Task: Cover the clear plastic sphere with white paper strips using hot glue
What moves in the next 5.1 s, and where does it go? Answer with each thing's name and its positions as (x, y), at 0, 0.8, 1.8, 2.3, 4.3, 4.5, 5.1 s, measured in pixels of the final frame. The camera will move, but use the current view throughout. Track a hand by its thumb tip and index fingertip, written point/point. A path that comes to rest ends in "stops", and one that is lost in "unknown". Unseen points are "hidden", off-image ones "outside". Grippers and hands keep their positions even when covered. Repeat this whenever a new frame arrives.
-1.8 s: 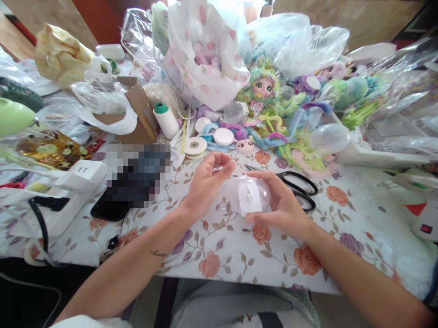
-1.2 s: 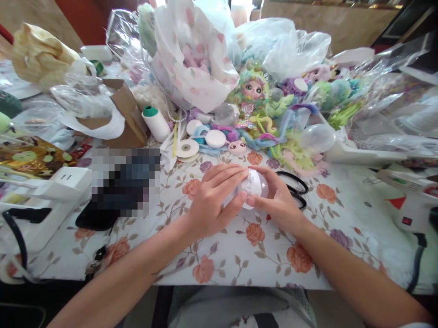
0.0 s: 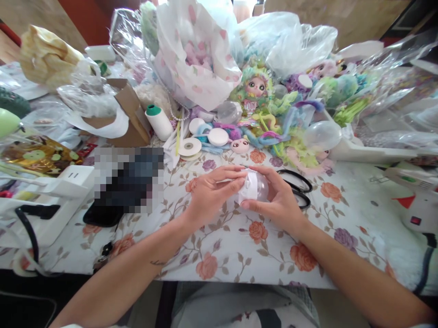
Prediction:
clear plastic sphere with white strips: (253, 188) (260, 189) (263, 192) (257, 197) (254, 199) (254, 200) (255, 196)
left hand: (245, 181)/(249, 176) (243, 186)/(259, 185) (240, 193)/(262, 191) (248, 187)/(258, 179) (251, 186)/(254, 184) (254, 188)/(258, 186) (248, 182)/(260, 179)
right hand: (241, 204)/(249, 170) (249, 199)/(248, 172) (251, 196)/(248, 177) unknown

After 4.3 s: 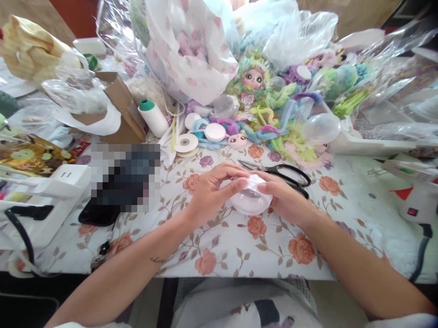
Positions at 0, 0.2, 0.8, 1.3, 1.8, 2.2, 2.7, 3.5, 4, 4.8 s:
clear plastic sphere with white strips: (252, 195) (252, 196) (253, 192) (252, 189) (256, 180) (257, 181) (259, 178) (258, 183) (251, 182) (249, 184)
left hand: (249, 182)/(252, 179) (251, 184)/(256, 181) (246, 178)/(258, 174) (242, 171)/(247, 169) (239, 182)/(255, 176) (241, 188)/(259, 182) (239, 185)/(257, 171) (241, 177)/(244, 169) (236, 169)/(247, 161) (237, 166)/(261, 172)

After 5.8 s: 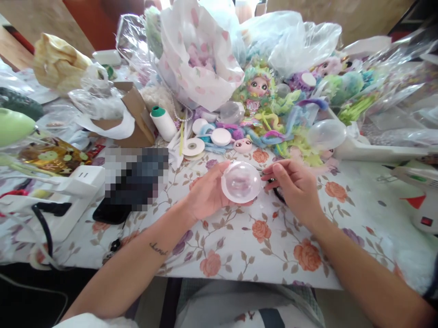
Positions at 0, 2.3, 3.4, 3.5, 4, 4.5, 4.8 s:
clear plastic sphere with white strips: (242, 182) (224, 152) (235, 158) stops
white hot glue gun: (428, 195) hidden (294, 207) stops
left hand: (231, 162)/(246, 171) (232, 172)/(222, 135) (241, 179)/(236, 144) stops

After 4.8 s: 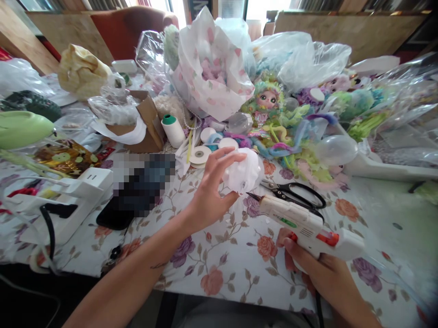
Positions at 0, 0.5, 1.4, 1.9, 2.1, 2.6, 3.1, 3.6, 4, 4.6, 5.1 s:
clear plastic sphere with white strips: (243, 171) (243, 172) (242, 171) (242, 171) (242, 171) (239, 169) (246, 185) (259, 202) stops
white hot glue gun: (306, 226) (302, 227) (305, 226) (306, 227) (305, 225) (308, 230) (347, 180) (323, 179) (318, 182) (317, 184) (313, 184)
left hand: (251, 192)/(247, 158) (247, 191)/(246, 159) (252, 194)/(244, 158) (251, 194)/(243, 157) (251, 194)/(243, 157) (249, 190)/(236, 152) (258, 201)/(242, 168) (269, 222)/(262, 180) (272, 224)/(264, 183) stops
right hand: (284, 238)/(284, 256) (282, 240)/(289, 265) (283, 238)/(285, 254) (284, 238)/(288, 262) (283, 237)/(283, 251) (281, 238)/(277, 253) (303, 190)/(301, 191) (273, 197)/(286, 191) (273, 200)/(285, 196) (272, 202)/(286, 206) (269, 203)/(286, 208)

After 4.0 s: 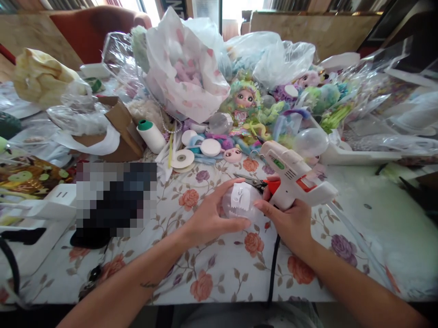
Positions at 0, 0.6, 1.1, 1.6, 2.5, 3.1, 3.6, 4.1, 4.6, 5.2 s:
clear plastic sphere with white strips: (242, 202) (241, 203) (240, 203) (242, 201) (241, 202) (242, 203) (240, 202) (238, 199) (218, 178) (237, 193)
white hot glue gun: (292, 176) (292, 178) (288, 178) (289, 174) (286, 175) (284, 176) (284, 175) (283, 176) (294, 173) (283, 176)
left hand: (252, 222)/(245, 182) (251, 224)/(245, 182) (251, 221)/(246, 183) (250, 218)/(246, 179) (251, 220)/(247, 181) (241, 202)/(244, 182) (252, 221)/(247, 180) (251, 225)/(239, 176) (221, 191)/(216, 160) (247, 221)/(235, 170)
right hand: (254, 197)/(266, 192) (253, 199)/(267, 201) (251, 201)/(267, 203) (253, 197)/(266, 195) (252, 196)/(264, 187) (253, 196)/(262, 199) (253, 195)/(262, 194) (249, 199)/(261, 184) (263, 190)/(267, 191) (249, 198)/(260, 189)

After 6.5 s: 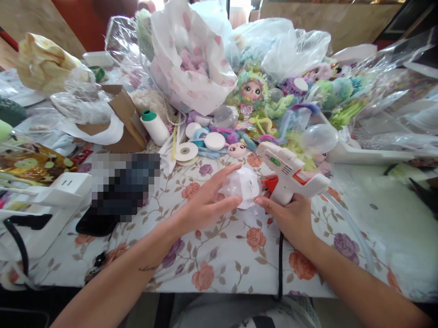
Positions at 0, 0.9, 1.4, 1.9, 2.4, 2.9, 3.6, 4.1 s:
clear plastic sphere with white strips: (243, 187) (241, 186) (241, 185) (239, 183) (235, 180) (207, 153) (216, 158) (217, 159)
white hot glue gun: (286, 173) (285, 173) (286, 176) (285, 177) (288, 177) (294, 197) (284, 201) (282, 201)
left hand: (244, 198)/(244, 165) (251, 211)/(240, 165) (250, 208)/(239, 165) (249, 205)/(238, 161) (248, 201)/(231, 160) (228, 177)/(199, 137) (234, 182)/(208, 142) (235, 184)/(212, 144)
right hand: (252, 194)/(264, 184) (253, 194)/(261, 186) (252, 196)/(263, 195) (248, 198)/(262, 194) (253, 195)/(266, 198) (273, 215)/(269, 215) (266, 215)/(269, 225) (264, 216)/(269, 224)

